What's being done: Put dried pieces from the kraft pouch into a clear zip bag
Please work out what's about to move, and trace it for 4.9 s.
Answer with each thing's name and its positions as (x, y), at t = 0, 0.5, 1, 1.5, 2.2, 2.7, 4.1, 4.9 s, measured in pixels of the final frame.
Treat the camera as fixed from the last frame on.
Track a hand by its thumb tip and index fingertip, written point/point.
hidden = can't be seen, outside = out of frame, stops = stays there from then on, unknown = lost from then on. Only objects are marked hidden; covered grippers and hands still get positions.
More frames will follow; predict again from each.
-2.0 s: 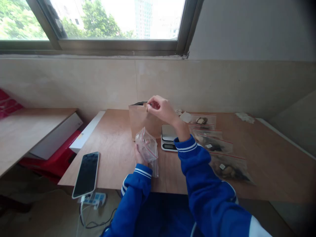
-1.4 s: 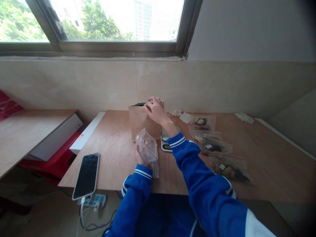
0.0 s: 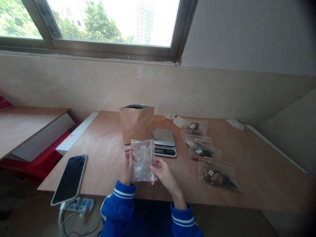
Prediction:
empty clear zip bag: (142, 160) (134, 162) (134, 161) (132, 161) (127, 163) stops
clear zip bag of dried pieces: (218, 175) (218, 175) (218, 175) (213, 165) (163, 172) (157, 162) (152, 161) (144, 147)
left hand: (132, 151)/(132, 151) (128, 155)/(123, 147) (146, 167)/(141, 154) (144, 163)/(143, 152) (161, 171)/(159, 164) (156, 159)/(159, 156) (159, 164)/(157, 174) (135, 144)/(147, 141)
right hand: (149, 166)/(150, 163) (185, 161)/(181, 159) (195, 168)/(216, 167) (213, 167)/(214, 164) (170, 168)/(165, 168) (157, 165)/(155, 161) (160, 163)/(154, 168) (159, 138)/(152, 136)

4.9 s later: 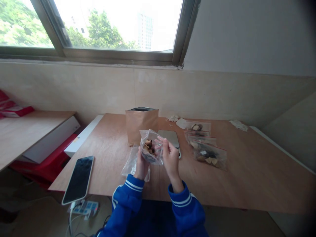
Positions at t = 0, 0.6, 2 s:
clear zip bag of dried pieces: (151, 147) (141, 145) (142, 146)
left hand: (141, 145)/(152, 142) (135, 145)/(140, 142) (138, 145)/(139, 142)
right hand: (165, 139)/(157, 137) (144, 142)/(140, 140) (140, 146)/(139, 139)

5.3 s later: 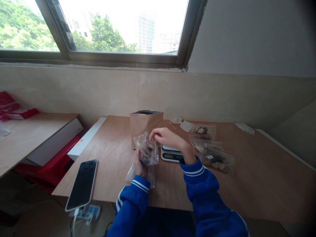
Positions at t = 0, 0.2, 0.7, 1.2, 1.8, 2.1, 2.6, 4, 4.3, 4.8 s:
dark dried piece: hidden hidden hidden (156, 131) (155, 114) hidden hidden hidden hidden hidden
brown dried slice: hidden hidden hidden hidden hidden hidden hidden hidden (144, 153) (147, 147)
right hand: (156, 136)/(150, 141) (149, 148)/(145, 152) (148, 159)/(144, 156) (153, 135)/(148, 128) (151, 112)/(147, 113) (155, 116)/(148, 115) (148, 150)/(146, 151) (140, 156)/(142, 158) (140, 159)/(138, 156) (143, 153)/(141, 151)

